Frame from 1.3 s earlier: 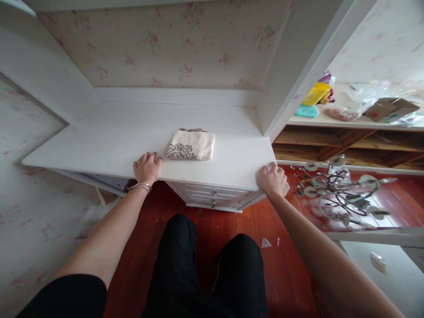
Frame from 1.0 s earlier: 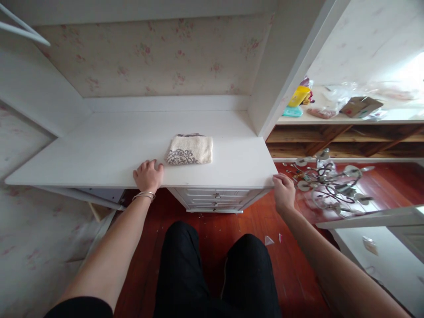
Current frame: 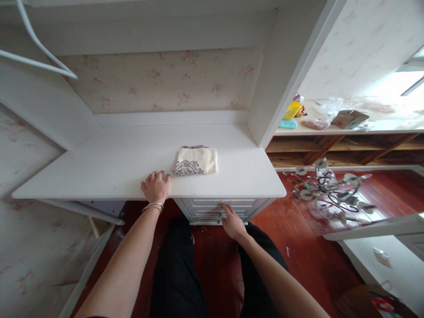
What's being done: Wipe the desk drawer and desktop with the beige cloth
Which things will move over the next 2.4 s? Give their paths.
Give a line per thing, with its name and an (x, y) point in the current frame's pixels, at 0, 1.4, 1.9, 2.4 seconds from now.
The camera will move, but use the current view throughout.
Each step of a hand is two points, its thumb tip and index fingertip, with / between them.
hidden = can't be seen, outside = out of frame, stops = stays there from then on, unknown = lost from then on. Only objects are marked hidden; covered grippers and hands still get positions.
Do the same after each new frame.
beige cloth with dark pattern: (196, 161) (196, 161) (195, 161) (201, 183)
white-fronted wooden drawer: (219, 204) (225, 244) (224, 259) hidden
left hand: (167, 176)/(163, 172) (202, 285)/(205, 294) (201, 317)/outside unknown
right hand: (225, 220)/(220, 205) (214, 288)/(205, 281) (197, 177)/(195, 166) (209, 204)/(201, 193)

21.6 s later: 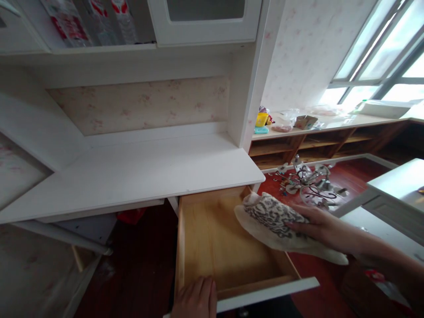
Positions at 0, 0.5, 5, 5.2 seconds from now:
beige cloth with dark pattern: (278, 224) (274, 245) (334, 237) (299, 231)
white-fronted wooden drawer: (229, 247) (226, 245) (221, 217) (219, 208)
left hand: (208, 286)/(212, 279) (209, 285)/(214, 280) (204, 240)/(207, 242) (201, 215)/(205, 221)
right hand: (289, 226)/(274, 215) (295, 262)/(266, 254) (350, 233)/(340, 227) (313, 225)/(302, 221)

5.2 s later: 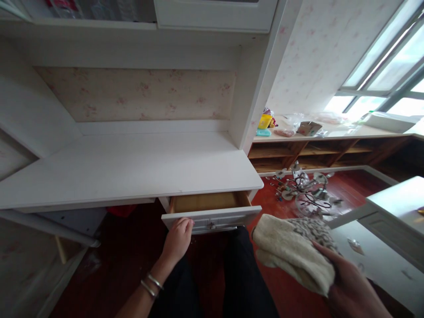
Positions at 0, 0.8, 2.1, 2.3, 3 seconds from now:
beige cloth with dark pattern: (295, 247) (227, 210) (206, 199) (188, 201) (206, 211)
white-fronted wooden drawer: (211, 213) (203, 198) stops
left hand: (192, 220)/(195, 226) (165, 176)/(166, 181) (158, 175)/(154, 172) stops
right hand: (311, 243)/(298, 236) (229, 204)/(227, 201) (206, 193)/(202, 191) (191, 194)/(186, 192) (206, 206)/(204, 201)

